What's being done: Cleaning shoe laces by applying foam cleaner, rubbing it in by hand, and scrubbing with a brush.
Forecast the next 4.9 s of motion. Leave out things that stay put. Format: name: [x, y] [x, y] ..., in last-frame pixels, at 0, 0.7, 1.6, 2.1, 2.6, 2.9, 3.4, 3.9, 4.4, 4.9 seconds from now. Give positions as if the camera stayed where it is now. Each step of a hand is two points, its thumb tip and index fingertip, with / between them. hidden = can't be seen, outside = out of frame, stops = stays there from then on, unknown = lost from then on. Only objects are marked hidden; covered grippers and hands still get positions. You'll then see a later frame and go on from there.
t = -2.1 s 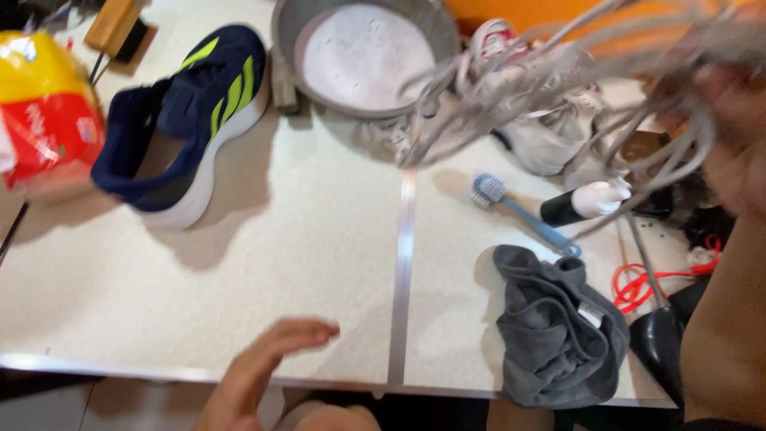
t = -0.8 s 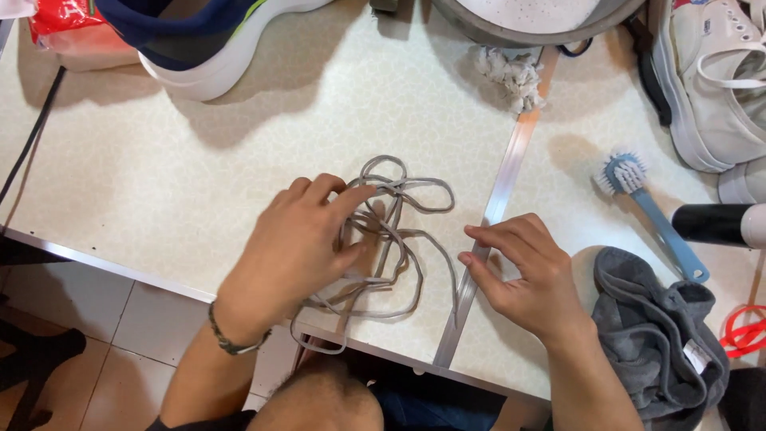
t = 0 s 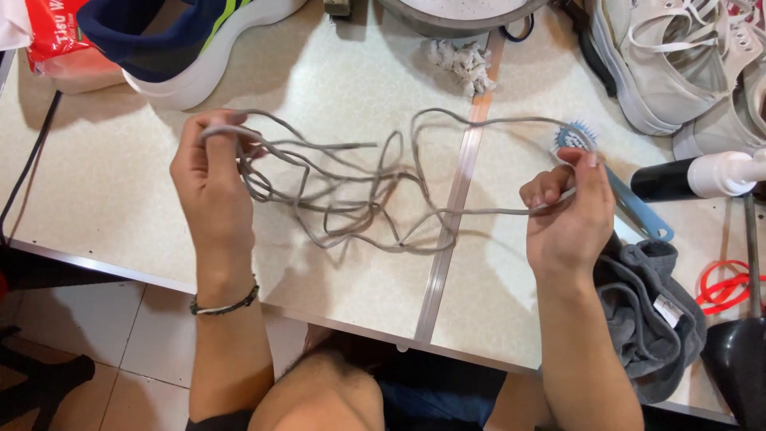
gray shoelace: [419, 192] [405, 184] [402, 186] [400, 188] [427, 201] [420, 193] [408, 185] [404, 196] [401, 201] [409, 203]
gray shoelace: [323, 192] [305, 174] [300, 172] [297, 170] [369, 204] [374, 192] [329, 187] [326, 179] stops
left hand: [233, 128]/[233, 114] [410, 247]/[407, 241] [404, 268]/[404, 258] [408, 252]/[412, 249] [253, 201]/[262, 190] [119, 153]/[139, 159] [189, 213]/[141, 162] [395, 258]/[399, 247] [348, 243]/[356, 257] [374, 251]/[361, 261]
right hand: [588, 158]/[557, 154] [528, 196]/[504, 175] [503, 185]/[521, 210] [434, 253]/[431, 208] [641, 183]/[626, 185] [693, 200]/[694, 184] [612, 184]/[599, 187] [417, 247]/[414, 249] [448, 221]/[435, 211] [404, 270]/[389, 267]

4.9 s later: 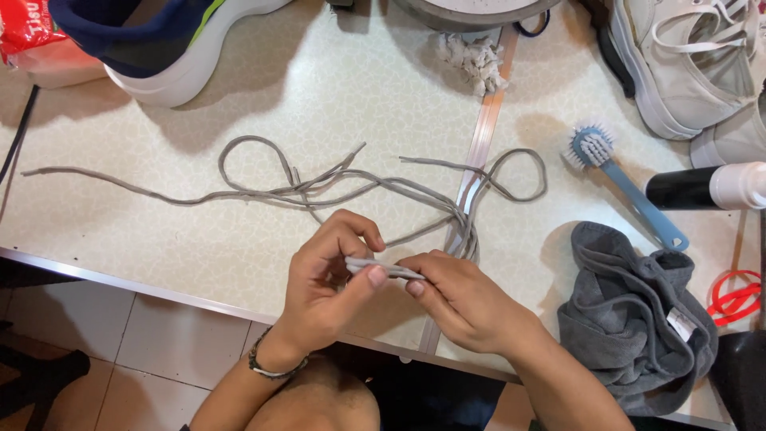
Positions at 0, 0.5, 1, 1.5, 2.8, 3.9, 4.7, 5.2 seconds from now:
gray shoelace: [419, 215] [409, 228] [395, 223] [411, 218] [395, 214] [341, 249] [396, 252] [372, 235]
gray shoelace: [329, 192] [332, 192] [329, 194] [329, 199] [363, 218] [222, 234] [233, 237] [254, 194]
left hand: [381, 268]/[366, 278] [402, 263]/[418, 248] [401, 241]/[417, 227] [440, 294]/[443, 280] [160, 238]/[141, 221] [339, 289]/[321, 250] [389, 270]/[385, 241] [217, 190]/[218, 183]
right hand: [411, 285]/[394, 278] [440, 262]/[415, 282] [427, 277]/[428, 262] [440, 262]/[416, 240] [660, 170]/[616, 185] [480, 195]/[496, 170] [481, 199]/[479, 189] [499, 189]/[491, 181]

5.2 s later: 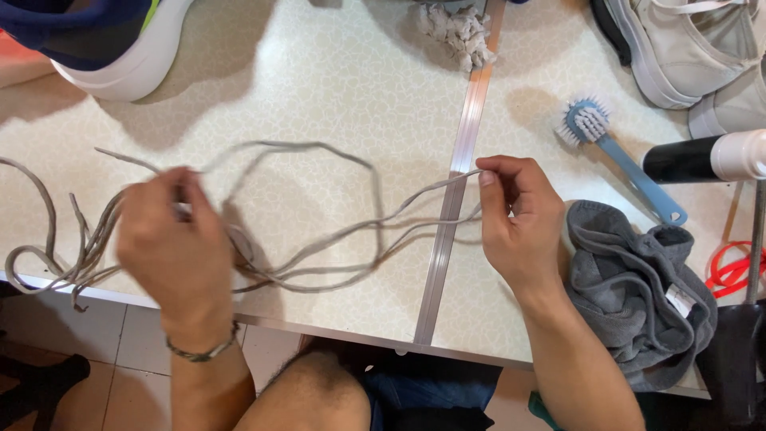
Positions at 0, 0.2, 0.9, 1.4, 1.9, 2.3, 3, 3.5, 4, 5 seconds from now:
gray shoelace: [359, 227] [350, 209] [452, 172] [426, 174] [381, 163] [371, 169] [372, 168] [367, 175] [351, 170] [314, 253]
gray shoelace: [227, 192] [195, 201] [86, 204] outside outside outside [25, 153] [50, 131] stops
left hand: [189, 188]/[189, 180] [169, 174]/[70, 150] [239, 227]/[214, 134] [262, 257]/[235, 221] [193, 198]/[42, 151] [18, 236]/outside unknown
right hand: [490, 173]/[481, 165] [521, 166]/[514, 158] outside [725, 166]/[746, 148] [681, 168]/[699, 135] [660, 171]/[680, 135] [661, 168]/[679, 134] [568, 176]/[575, 161] [506, 180]/[497, 159] [611, 192]/[578, 176]

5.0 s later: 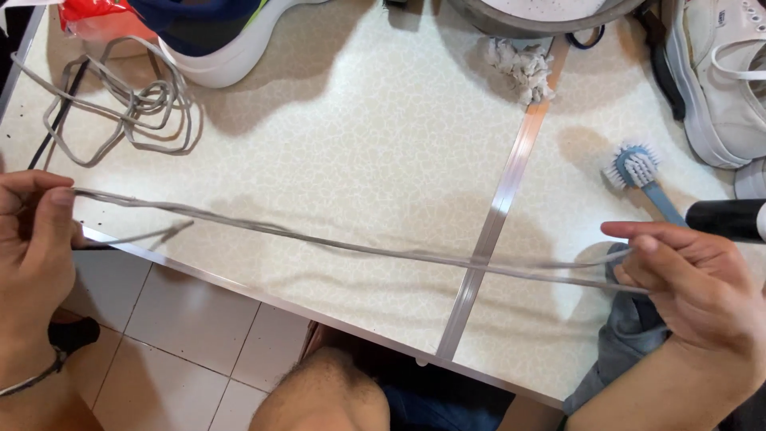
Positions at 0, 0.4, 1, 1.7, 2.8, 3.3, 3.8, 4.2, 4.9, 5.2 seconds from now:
gray shoelace: [359, 248] [422, 187] [445, 166] [446, 172] [462, 172] [458, 176] stops
left hand: [68, 184]/[70, 181] [221, 197]/[237, 175] [443, 213]/[436, 172] [456, 214]/[441, 179] [462, 257]/[457, 233] [465, 275]/[461, 249] [461, 260]/[462, 242] [462, 249]/[461, 239] [465, 250]/[469, 249] [466, 254]/[466, 251]
right hand: [653, 235]/[620, 216] [686, 229]/[700, 217] [470, 247]/[465, 240] [454, 261]/[447, 263] [464, 249]/[476, 222] [453, 256]/[466, 247] [471, 243]/[467, 240] [473, 246]/[470, 239] [473, 247]/[465, 245] [473, 249]/[465, 247]

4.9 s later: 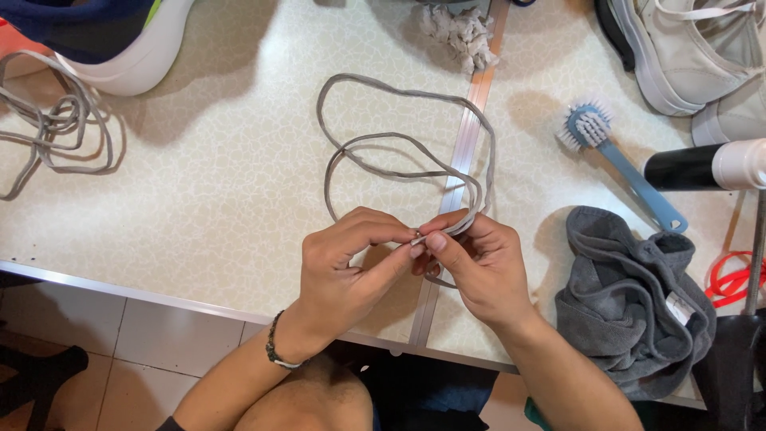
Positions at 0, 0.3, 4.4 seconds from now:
gray shoelace: [405, 162] [403, 164] [333, 250]
right hand: [428, 234]/[421, 233] [430, 235]/[423, 234] [648, 202]/[644, 192]

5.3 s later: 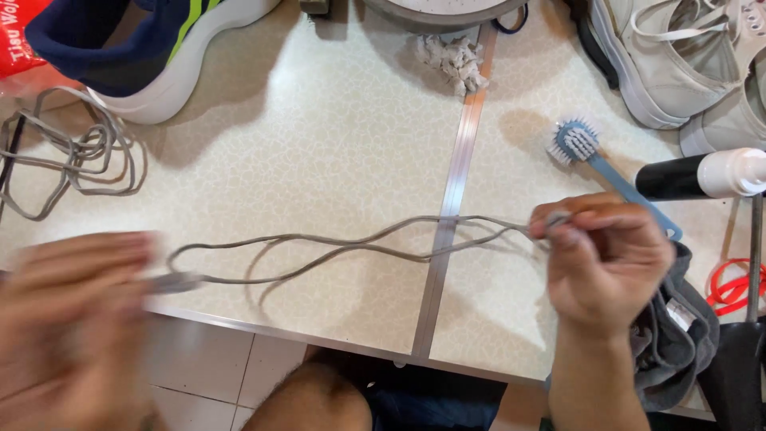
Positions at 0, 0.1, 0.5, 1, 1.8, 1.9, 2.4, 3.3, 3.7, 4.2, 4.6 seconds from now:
gray shoelace: [359, 244] [403, 235] [407, 208] [401, 206] [356, 311] [302, 291] [381, 226] [384, 212] [385, 193] stops
left hand: [120, 302]/[125, 264] [350, 255]/[347, 250] [427, 256]/[428, 245] [433, 263]/[433, 247] outside/[212, 430] outside/[104, 426] [316, 328]/[324, 336] [323, 306]/[323, 311] [310, 320]/[291, 292] [296, 292]/[300, 288] [308, 298]/[307, 304]
right hand: [564, 230]/[582, 224] [494, 248]/[507, 239] [437, 259]/[445, 244] [434, 260]/[448, 250] [469, 200]/[441, 208] [462, 179]/[438, 189] [464, 147]/[424, 111] [412, 201]/[398, 183] [344, 299]/[320, 279] [324, 289]/[318, 291] [321, 285]/[314, 288]

